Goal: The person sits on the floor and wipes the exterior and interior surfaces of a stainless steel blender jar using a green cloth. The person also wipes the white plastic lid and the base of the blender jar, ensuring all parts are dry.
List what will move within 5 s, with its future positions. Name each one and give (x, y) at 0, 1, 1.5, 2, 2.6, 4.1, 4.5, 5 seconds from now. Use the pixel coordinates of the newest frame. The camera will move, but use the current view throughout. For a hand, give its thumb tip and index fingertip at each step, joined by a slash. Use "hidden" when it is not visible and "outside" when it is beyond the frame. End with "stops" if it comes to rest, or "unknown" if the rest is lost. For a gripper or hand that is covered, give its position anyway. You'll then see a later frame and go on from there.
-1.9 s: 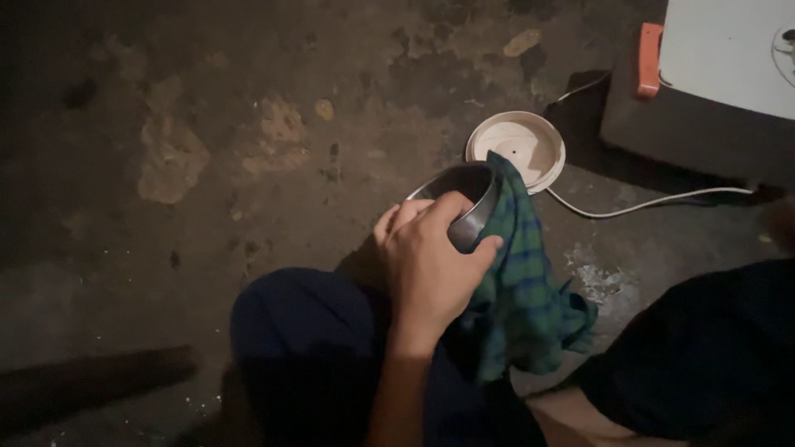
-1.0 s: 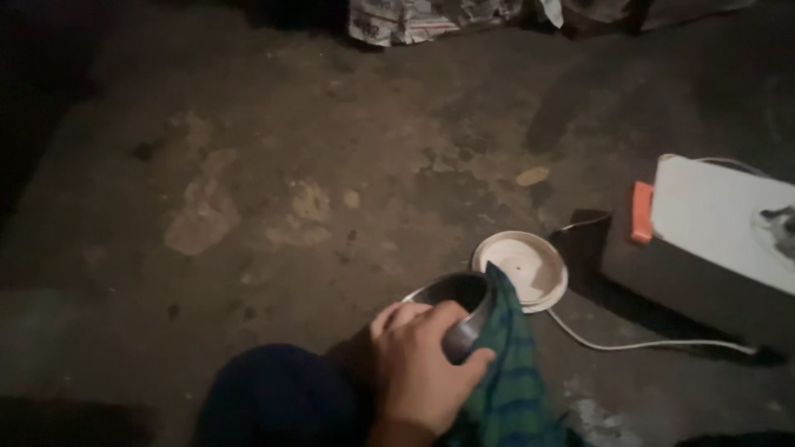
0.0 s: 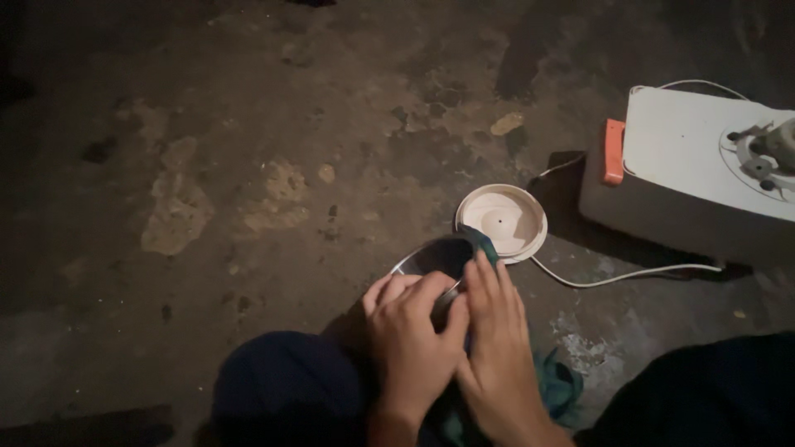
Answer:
stainless steel blender jar: (440, 271) (436, 270) (430, 270) (457, 300) (445, 275) (466, 273) (469, 274) (448, 273)
green checked cloth: (517, 345) (510, 327) (468, 348) (502, 366) (477, 335) (495, 344) (517, 320) (497, 313)
left hand: (465, 298)/(451, 295) (457, 280)/(444, 299) (454, 276)/(441, 293) (468, 286)/(458, 300) (472, 288)/(454, 306) (491, 304)/(469, 310) (499, 312)/(489, 308) (486, 296)/(466, 318)
right hand: (448, 336)/(470, 266) (454, 337)/(475, 278) (471, 281)/(470, 242) (511, 303)/(498, 297) (464, 316)/(491, 258) (508, 310)/(534, 261) (508, 310)/(535, 259) (485, 322)/(513, 266)

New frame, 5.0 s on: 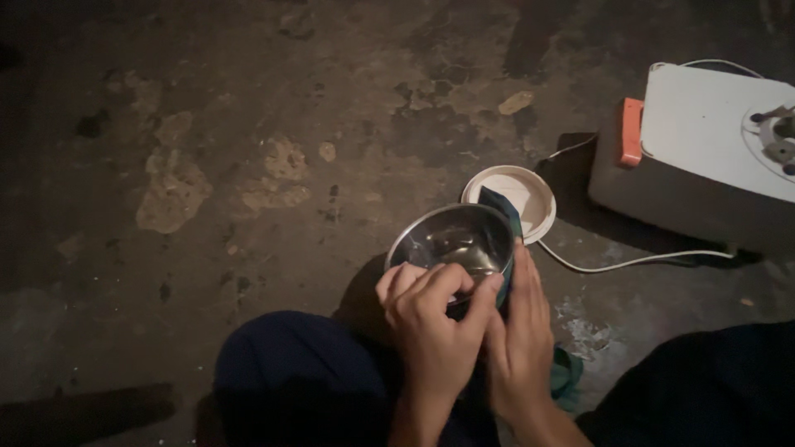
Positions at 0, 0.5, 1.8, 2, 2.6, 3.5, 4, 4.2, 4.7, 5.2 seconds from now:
stainless steel blender jar: (455, 253) (469, 259) (464, 272) (467, 268) (460, 258) (459, 249) (478, 271) (476, 268) (445, 246) (478, 259)
green checked cloth: (507, 296) (505, 325) (507, 352) (508, 355) (503, 338) (491, 324) (514, 353) (490, 360) (483, 317) (517, 332)
left hand: (496, 277)/(473, 300) (500, 277)/(475, 292) (493, 276)/(467, 293) (493, 271)/(476, 277) (480, 262)/(478, 265) (473, 257)/(468, 266) (504, 272)/(491, 275) (468, 263)/(465, 242) (475, 266)/(461, 266) (465, 275)/(465, 247)
right hand: (492, 304)/(523, 247) (529, 272)/(525, 234) (530, 269)/(498, 262) (521, 278)/(505, 256) (483, 285)/(510, 231) (498, 264)/(499, 232) (533, 286)/(508, 286) (515, 297)/(516, 265) (465, 299)/(508, 237) (524, 277)/(520, 255)

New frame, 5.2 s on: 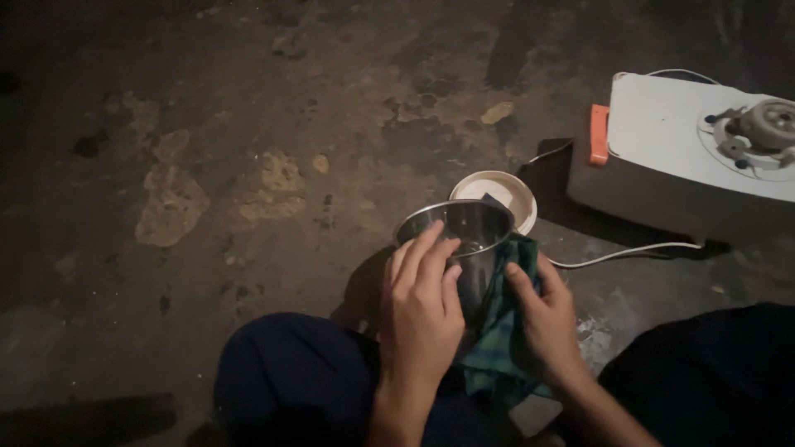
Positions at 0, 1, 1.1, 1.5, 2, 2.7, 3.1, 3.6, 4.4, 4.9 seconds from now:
stainless steel blender jar: (465, 253) (445, 245) (443, 247) (454, 262) (450, 268) (451, 271) (449, 268) (434, 253) (433, 251) (424, 253)
green checked cloth: (504, 323) (491, 255) (486, 255) (512, 283) (612, 217) (550, 311) (597, 289) (498, 242) (482, 268) (484, 238)
left hand: (452, 266)/(450, 241) (459, 260)/(462, 247) (457, 259)/(463, 244) (468, 266)/(468, 243) (456, 267)/(457, 243) (452, 266)/(451, 245) (459, 267)/(458, 246) (461, 267)/(461, 250) (468, 263)/(464, 263) (452, 257)/(453, 265)
right hand: (509, 270)/(505, 251) (477, 300)/(500, 242) (482, 286)/(501, 228) (515, 255)/(511, 233) (656, 198)/(643, 182) (566, 377)/(546, 323) (602, 277)/(618, 229) (468, 301)/(499, 249) (494, 246)/(490, 221) (461, 300)/(463, 254)

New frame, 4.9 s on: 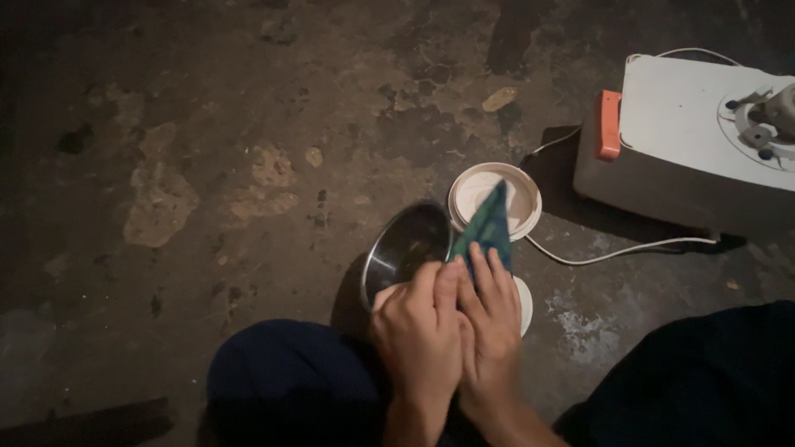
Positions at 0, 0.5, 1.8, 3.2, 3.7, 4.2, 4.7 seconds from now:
stainless steel blender jar: (420, 258) (423, 255) (424, 231) (422, 249) (429, 242) (436, 244) (430, 232)
green checked cloth: (484, 241) (480, 285) (448, 263) (460, 276) (470, 276) (472, 277) (455, 264)
left hand: (449, 265)/(451, 271) (453, 264)/(454, 276) (426, 223)/(416, 240) (402, 220)/(358, 201) (410, 230)/(357, 209) (417, 233)/(380, 217) (417, 234)/(407, 229)
right hand: (459, 308)/(461, 259) (484, 231)/(472, 214) (445, 244)/(452, 197) (460, 272)/(470, 224) (474, 271)/(484, 225) (481, 267)/(494, 223) (469, 246)/(474, 207)

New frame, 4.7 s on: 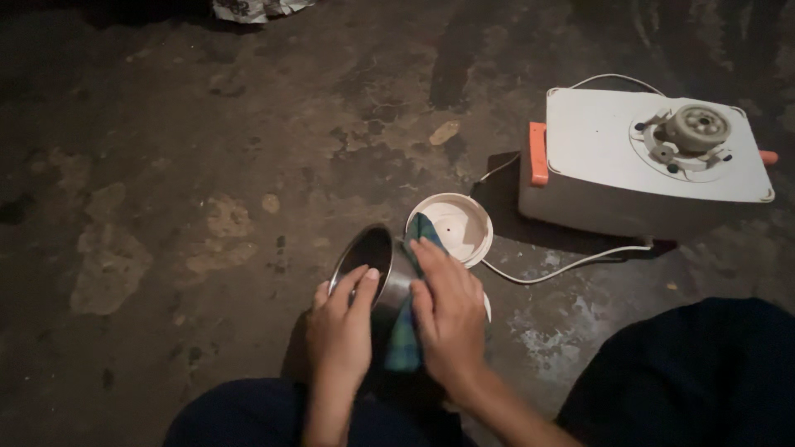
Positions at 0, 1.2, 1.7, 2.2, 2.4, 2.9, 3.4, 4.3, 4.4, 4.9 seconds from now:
stainless steel blender jar: (383, 273) (395, 268) (411, 274) (405, 274) (386, 268) (381, 263) (400, 263) (388, 260) (395, 261) (415, 262)
green checked cloth: (407, 303) (434, 275) (448, 313) (439, 309) (429, 273) (424, 320) (438, 327) (426, 320) (440, 322) (454, 341)
left hand: (370, 276)/(363, 270) (412, 287)/(384, 258) (427, 286)/(396, 256) (413, 281)/(376, 252) (400, 278)/(370, 257) (390, 272)/(391, 284) (411, 277)/(396, 278) (408, 275)/(404, 288) (414, 279)/(407, 291) (428, 278)/(409, 283)
right hand: (418, 284)/(420, 245) (427, 298)/(436, 253) (460, 305)/(467, 264) (462, 289)/(470, 251) (427, 313)/(440, 258) (429, 264)/(425, 228) (466, 269)/(462, 247) (437, 258)/(441, 225) (454, 251)/(450, 232) (475, 286)/(475, 253)

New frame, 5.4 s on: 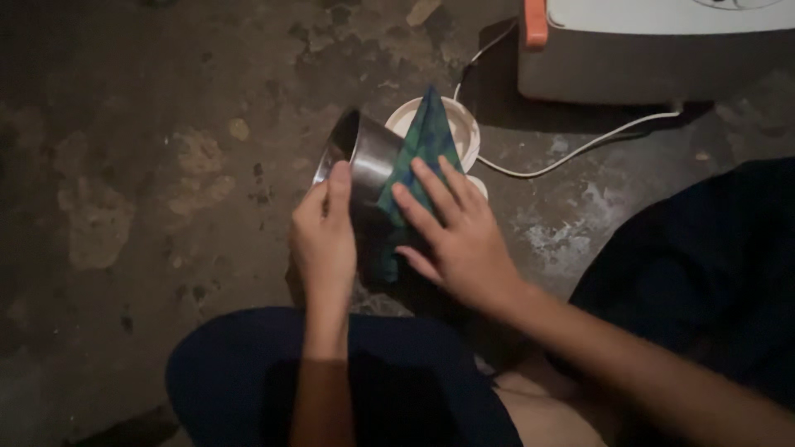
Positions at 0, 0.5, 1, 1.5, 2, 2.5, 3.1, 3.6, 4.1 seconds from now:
stainless steel blender jar: (373, 166) (366, 165) (355, 165) (352, 162) (351, 162) (370, 164) (355, 162) (376, 177) (351, 169)
green checked cloth: (415, 176) (416, 222) (414, 175) (415, 206) (412, 183) (434, 234) (409, 185) (478, 202) (422, 168)
left hand: (343, 166)/(359, 190) (340, 157)/(356, 169) (346, 159)/(361, 189) (344, 156)/(364, 196) (345, 159)/(362, 192) (351, 160)/(366, 191) stops
right hand: (405, 250)/(401, 186) (414, 167)/(423, 125) (400, 242)/(412, 169) (414, 147)/(427, 119) (391, 236)/(407, 168) (437, 183)/(454, 141) (390, 235)/(405, 149) (484, 187)/(485, 140) (413, 210)/(408, 159)

